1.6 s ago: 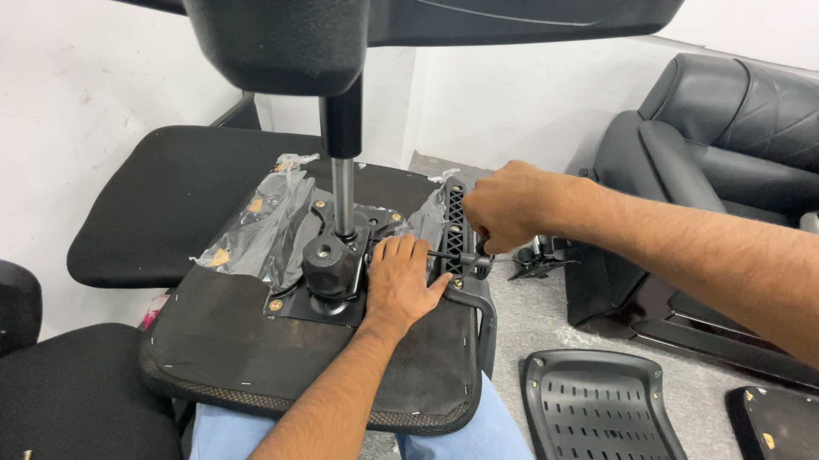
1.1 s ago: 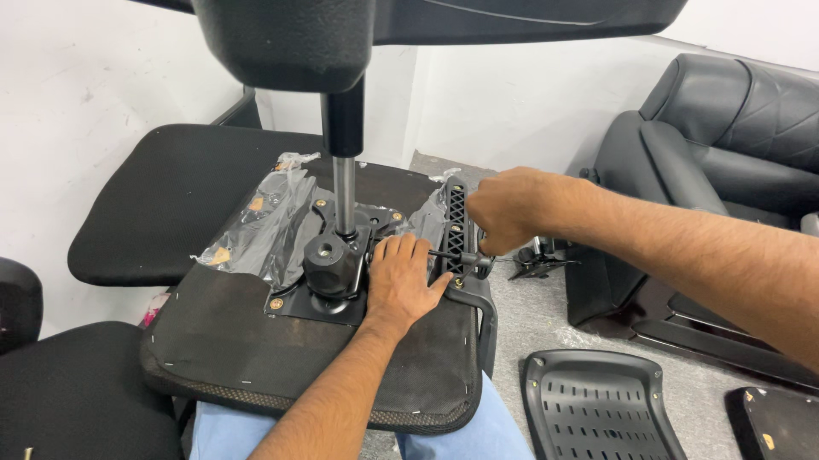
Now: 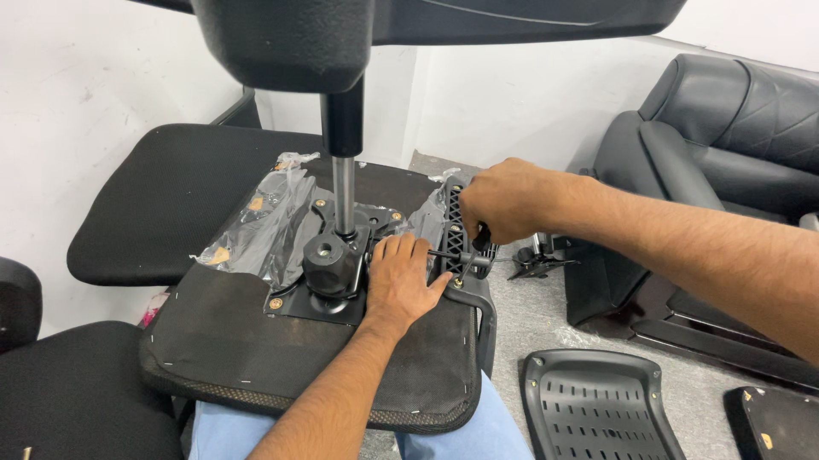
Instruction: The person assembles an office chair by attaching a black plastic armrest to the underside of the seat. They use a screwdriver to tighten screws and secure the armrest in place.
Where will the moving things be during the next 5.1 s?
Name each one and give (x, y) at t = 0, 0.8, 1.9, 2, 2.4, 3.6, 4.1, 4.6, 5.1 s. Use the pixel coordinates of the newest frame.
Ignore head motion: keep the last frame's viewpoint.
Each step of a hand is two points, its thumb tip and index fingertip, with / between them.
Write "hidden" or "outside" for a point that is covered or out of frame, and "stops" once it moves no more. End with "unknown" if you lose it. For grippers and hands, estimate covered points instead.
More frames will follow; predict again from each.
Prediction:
right hand: (489, 227)/(484, 238) (488, 250)/(484, 237) (495, 236)/(491, 237) (491, 240)/(496, 237) (499, 238)/(510, 233) (499, 238)/(520, 241) (488, 246)/(505, 235) (499, 227)/(501, 235) (497, 233)/(515, 230)

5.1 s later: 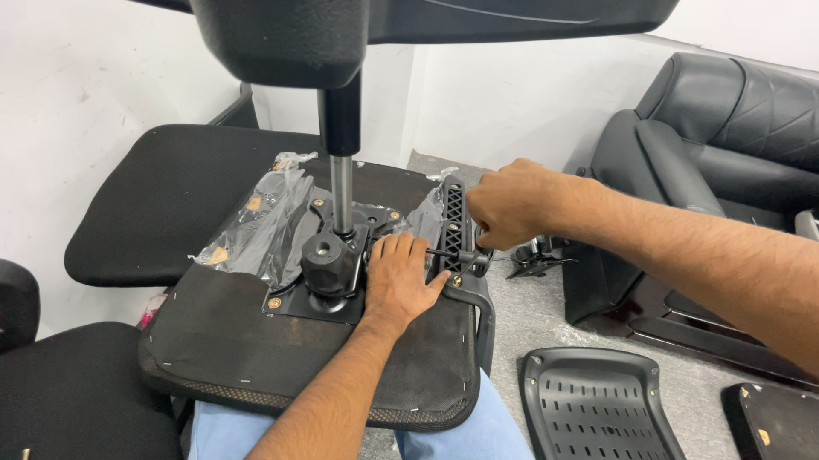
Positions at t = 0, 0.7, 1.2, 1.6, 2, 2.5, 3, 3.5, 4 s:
right hand: (496, 230)/(514, 227) (495, 232)/(506, 228) (492, 229)/(512, 224) (480, 238)/(513, 230) (491, 237)/(486, 235) (493, 228)/(513, 227) (491, 226)/(521, 238) (493, 234)/(491, 234) (492, 233)/(482, 231)

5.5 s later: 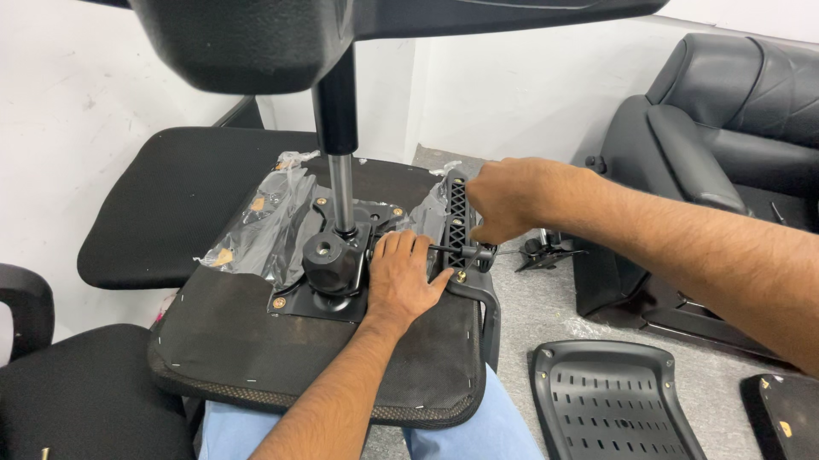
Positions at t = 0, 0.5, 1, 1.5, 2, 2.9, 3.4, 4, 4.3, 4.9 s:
right hand: (485, 233)/(510, 225) (489, 241)/(505, 228) (500, 225)/(490, 227) (497, 224)/(506, 218) (499, 222)/(513, 223) (487, 237)/(473, 232) (495, 220)/(511, 218) (494, 223)/(509, 222) (487, 227)/(478, 228) (495, 232)/(492, 229)

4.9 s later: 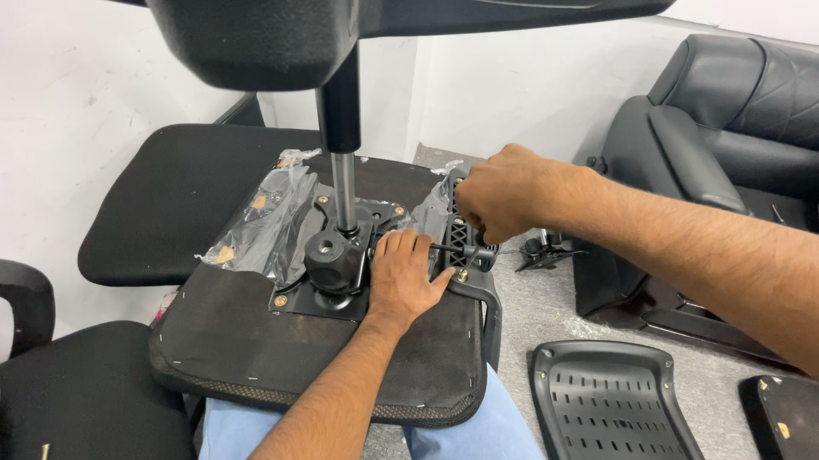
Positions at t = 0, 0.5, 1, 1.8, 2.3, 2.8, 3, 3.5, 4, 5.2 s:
right hand: (498, 230)/(495, 227) (494, 224)/(513, 219) (484, 236)/(513, 223) (500, 219)/(514, 222) (487, 238)/(512, 229) (502, 233)/(486, 226) (492, 229)/(512, 230) (492, 234)/(484, 229) (497, 231)/(481, 228) (501, 229)/(498, 225)

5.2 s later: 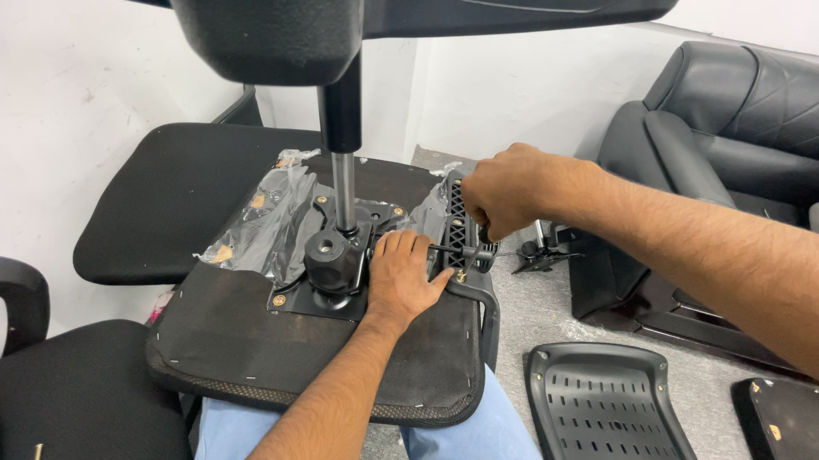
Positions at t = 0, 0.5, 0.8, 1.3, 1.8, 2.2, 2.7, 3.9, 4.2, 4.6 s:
black-handled screwdriver: (484, 235) (484, 236) (482, 232) (483, 237) (484, 239) (481, 236) (482, 236) (500, 244) (484, 232) (475, 247)
right hand: (502, 231)/(499, 227) (496, 218)/(511, 220) (494, 229)/(486, 225) (498, 231)/(516, 223) (486, 225)/(511, 220) (492, 233)/(488, 228) (495, 224)/(509, 229) (548, 240)/(547, 241) (497, 253)/(505, 244) (469, 270)/(490, 276)

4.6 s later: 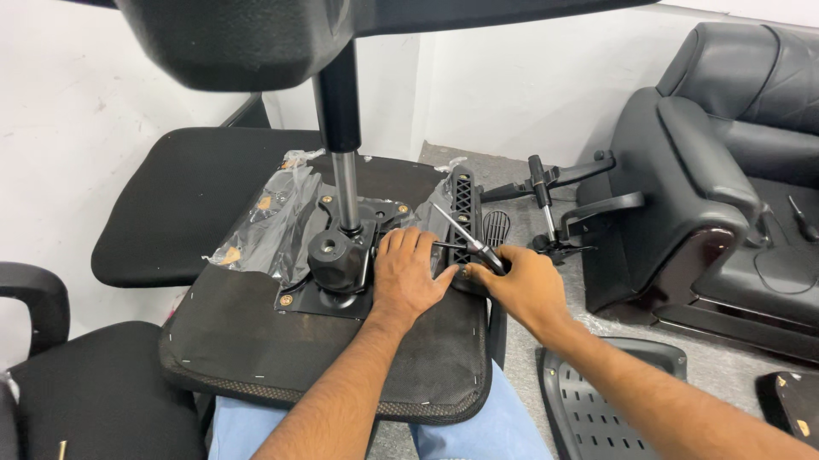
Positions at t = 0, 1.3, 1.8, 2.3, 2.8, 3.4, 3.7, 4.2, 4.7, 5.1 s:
black-handled screwdriver: (476, 245) (458, 252) (464, 250) (465, 254) (460, 256) (456, 254) (460, 250) (468, 250) (448, 259) (404, 273)
brass screw: (466, 270) hidden hidden hidden hidden hidden hidden (447, 274) hidden hidden
left hand: (454, 269)/(432, 239) (452, 270)/(431, 239) (453, 269)/(432, 239) (452, 268)/(431, 240) (452, 269)/(430, 240) (452, 271)/(431, 240) (453, 272)/(433, 242) (444, 287)/(443, 265) (428, 279)/(423, 274) (402, 291)/(395, 282)
right hand: (470, 269)/(492, 274) (467, 274)/(471, 267) (466, 270)/(478, 267) (467, 273)/(481, 265) (464, 272)/(476, 265) (467, 278)/(470, 263) (464, 274)/(471, 252) (460, 266)/(462, 269) (444, 280)/(447, 258) (410, 301)/(409, 273)

